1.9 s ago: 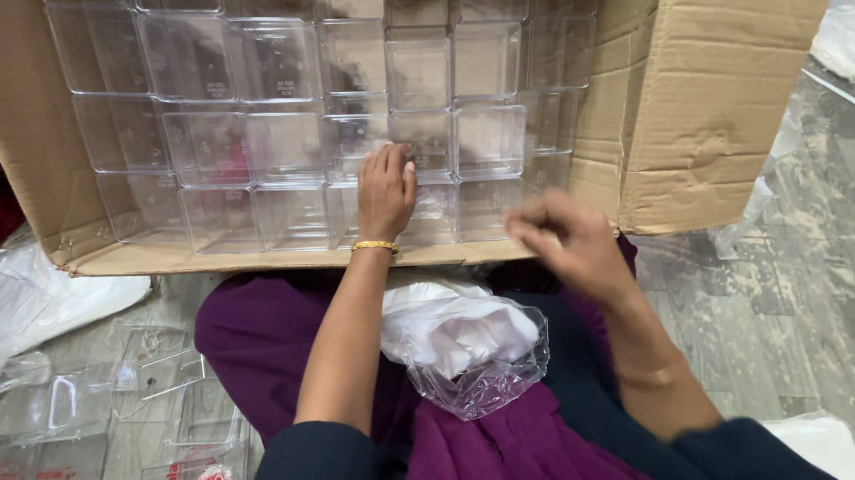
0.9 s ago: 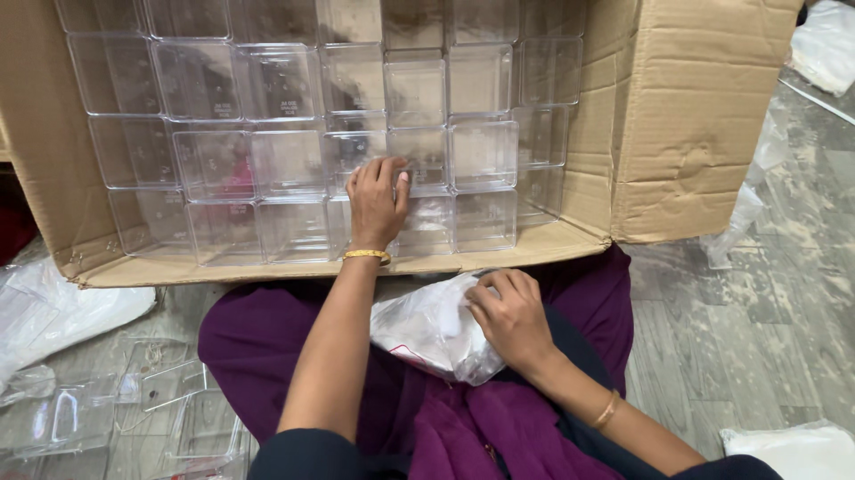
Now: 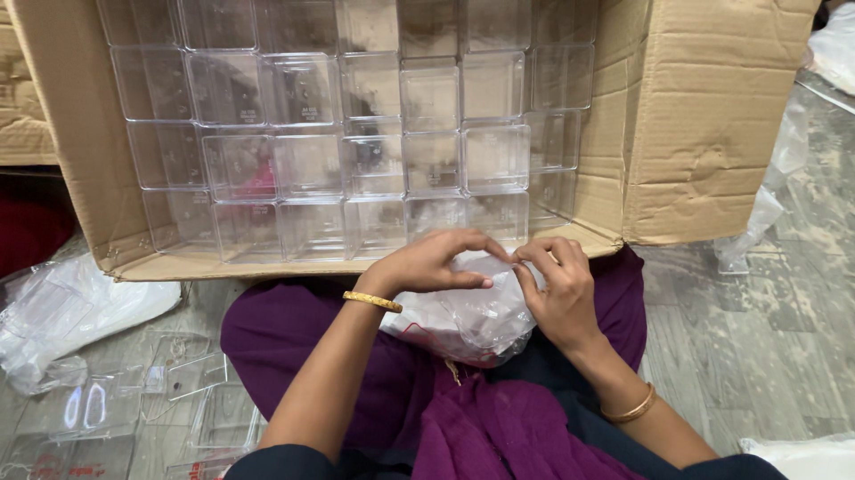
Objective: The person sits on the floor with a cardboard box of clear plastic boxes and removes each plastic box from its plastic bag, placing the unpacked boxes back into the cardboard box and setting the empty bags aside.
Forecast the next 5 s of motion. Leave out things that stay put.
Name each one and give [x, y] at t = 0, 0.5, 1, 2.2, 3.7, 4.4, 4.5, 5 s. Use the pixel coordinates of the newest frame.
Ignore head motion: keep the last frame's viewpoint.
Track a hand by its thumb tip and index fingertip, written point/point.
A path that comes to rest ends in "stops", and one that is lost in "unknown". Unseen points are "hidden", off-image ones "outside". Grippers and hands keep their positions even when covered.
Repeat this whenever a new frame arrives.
bunch of thin translucent plastic bags: hidden hidden [498, 268] [507, 258] [676, 96] [550, 67] [484, 138] [482, 293]
left hand: [490, 288]/[505, 260] [486, 290]/[487, 265] [490, 302]/[497, 267] [476, 313]/[466, 288] [547, 225]/[555, 190] [418, 127]/[502, 153] [409, 120]/[486, 144] [473, 206]/[475, 212]
right hand: [518, 267]/[519, 257] [526, 266]/[526, 255] [535, 262]/[533, 250] [559, 240]/[560, 226] [823, 5]/[839, 3] [655, 38]/[699, 13] [572, 160]/[596, 135] [463, 424]/[447, 389]

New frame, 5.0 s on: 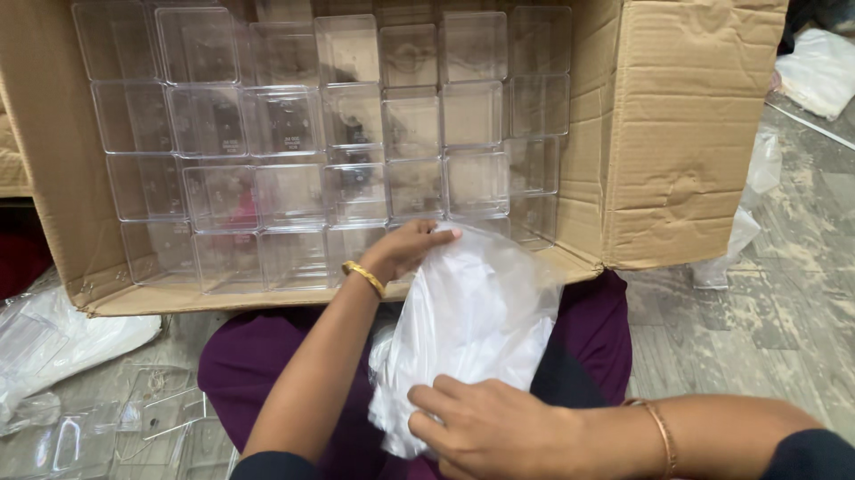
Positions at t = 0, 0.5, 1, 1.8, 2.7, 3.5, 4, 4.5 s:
left hand: [457, 231]/[460, 236] [452, 192]/[463, 164] [451, 182]/[450, 173] [440, 201]/[430, 201] [429, 199]/[443, 203] [443, 187]/[453, 209] [419, 182]/[424, 198] [458, 206]/[453, 198]
right hand: [449, 461]/[432, 424] [482, 176]/[467, 150] [480, 193]/[479, 196] [489, 207]/[484, 201] [486, 204]/[483, 202] [500, 182]/[490, 189] [529, 185]/[516, 197] [540, 185]/[547, 178]

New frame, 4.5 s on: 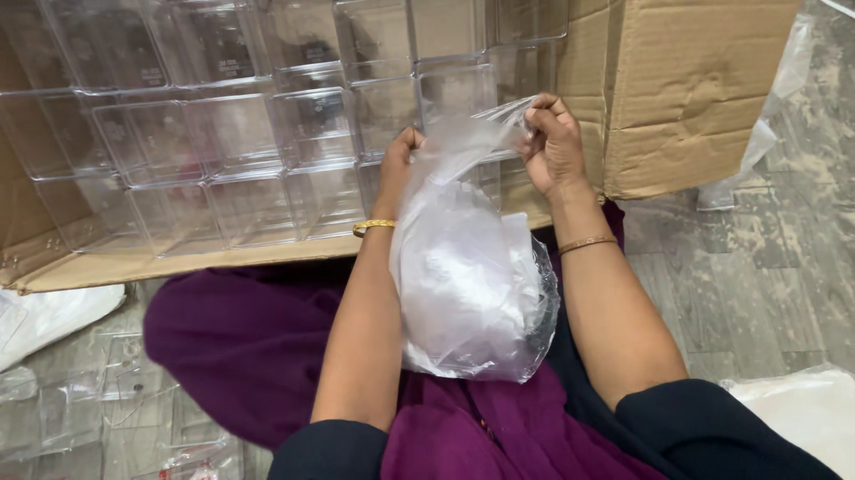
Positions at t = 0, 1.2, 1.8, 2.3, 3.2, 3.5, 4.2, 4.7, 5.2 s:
bunch of thin translucent plastic bags: [454, 273] [434, 262] [417, 299] [406, 296] [403, 283] [308, 310] [371, 251] [377, 240] [397, 255]
clear plastic box: [457, 101] [457, 101] [471, 151] [471, 242] [532, 162] [524, 178] [510, 157] stops
thin clear plastic bag: [465, 153] [446, 125] [466, 130] [464, 195] [543, 125] [522, 147] [524, 111] stops
left hand: [438, 137]/[431, 128] [410, 65]/[401, 71] [431, 133]/[426, 135] [470, 75]/[466, 90] [446, 154]/[442, 128] [372, 165]/[367, 134] [332, 69]/[352, 75] [333, 78]/[342, 42] [368, 119]/[371, 102]
right hand: [531, 106]/[539, 96] [512, 73]/[501, 59] [510, 117]/[498, 120] [494, 143]/[462, 141] [532, 137]/[549, 112] [548, 136]/[532, 119] [399, 242]/[364, 235] [385, 139]/[368, 68] [407, 152]/[407, 150]

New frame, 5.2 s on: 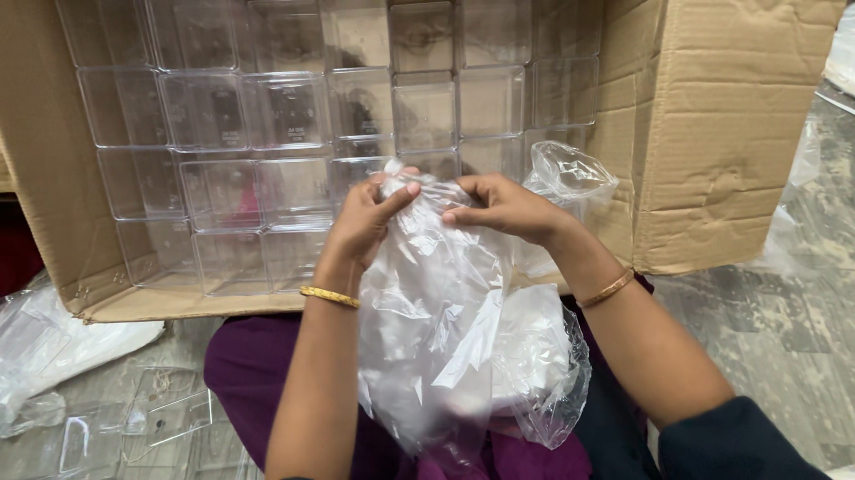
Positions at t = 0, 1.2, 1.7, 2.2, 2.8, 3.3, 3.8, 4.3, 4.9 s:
bunch of thin translucent plastic bags: [430, 313] [444, 321] [404, 332] [413, 334] [412, 318] [393, 356] [418, 304] [427, 310] [421, 314]
clear plastic box: hidden hidden hidden hidden [444, 215] [430, 279] [546, 166] [551, 160] [551, 160]
thin clear plastic bag: hidden [468, 252] [445, 252] [456, 248] [461, 242] [434, 238] [540, 162] [552, 136] [552, 136]
left hand: [415, 188]/[417, 172] [408, 197]/[427, 212] [388, 227]/[387, 224] [406, 203]/[411, 203] [407, 183]/[409, 202] [410, 177]/[416, 174] [399, 200]/[416, 192] [413, 209]/[420, 200] [422, 218]/[423, 217]
right hand: [449, 219]/[448, 217] [478, 184]/[468, 194] [477, 205]/[470, 199] [489, 185]/[483, 180] [472, 172]/[457, 185] [455, 194]/[442, 191] [535, 110]/[556, 94] [461, 227]/[457, 220] [467, 217]/[461, 216]

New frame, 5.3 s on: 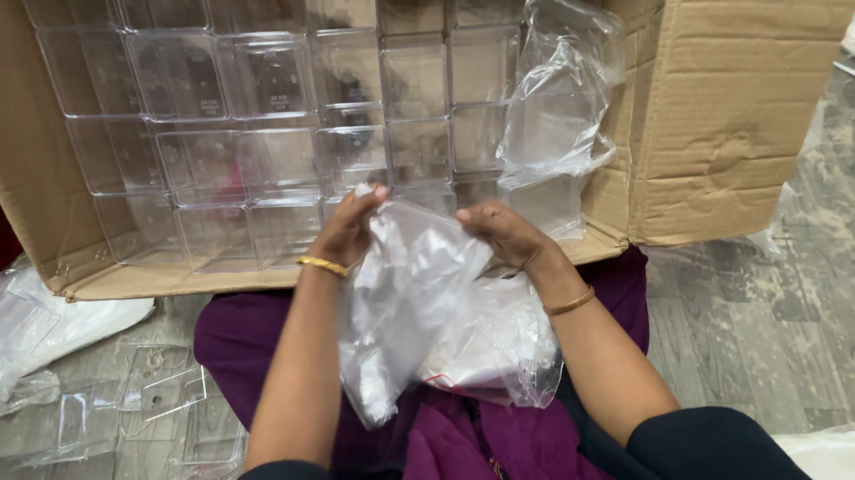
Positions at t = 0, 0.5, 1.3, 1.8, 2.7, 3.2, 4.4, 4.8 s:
bunch of thin translucent plastic bags: [394, 307] [399, 302] [394, 311] [329, 283] [411, 285] [403, 280] [403, 294] [385, 308]
clear plastic box: hidden hidden [424, 203] [391, 189] [572, 207] stops
thin clear plastic bag: [430, 260] [429, 242] [428, 230] [385, 184] [564, 165] [568, 159] stops
thin clear plastic bag: hidden hidden hidden hidden hidden hidden [415, 227] [398, 241]
left hand: [389, 191]/[393, 192] [388, 206]/[376, 182] [378, 180]/[384, 173] [344, 185]/[354, 184] [390, 147]/[386, 155] [390, 153]/[401, 162] [394, 178]/[406, 194] [336, 177]/[339, 193]
right hand: [467, 203]/[475, 219] [465, 191]/[461, 185] [466, 174]/[460, 164] [412, 168]/[402, 163] [562, 142]/[565, 113] [428, 197]/[426, 193] [442, 184]/[431, 179] [463, 177]/[462, 189]

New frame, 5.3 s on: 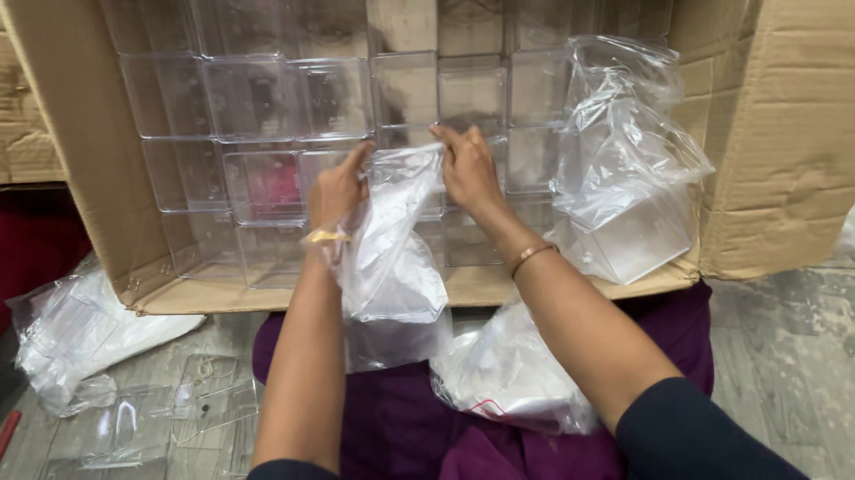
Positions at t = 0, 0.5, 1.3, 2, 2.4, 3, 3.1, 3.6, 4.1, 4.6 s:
bunch of thin translucent plastic bags: [394, 280] [391, 287] [403, 315] [392, 351] [422, 308] [418, 316] [420, 314] [420, 325] [406, 321] [394, 321]
clear plastic box: hidden [413, 183] [426, 214] [429, 314] [527, 235] stops
thin clear plastic bag: [398, 200] [405, 207] [410, 229] [419, 278] [528, 208] [533, 200] stops
left hand: [365, 173]/[370, 146] [372, 151]/[376, 127] [380, 180]/[399, 184] [407, 170]/[410, 177] [373, 182]/[387, 175] [358, 181]/[401, 189] [376, 190]/[406, 191] [406, 206]/[404, 204] [379, 194]/[383, 213] [387, 210]/[377, 207]
right hand: [448, 149]/[432, 129] [467, 154]/[455, 140] [459, 174]/[448, 178] [411, 226]/[393, 216] [534, 186]/[559, 179] [429, 222]/[425, 197] [437, 228]/[434, 210] [452, 215]/[445, 212] [460, 209]/[456, 231] [462, 195]/[456, 191]

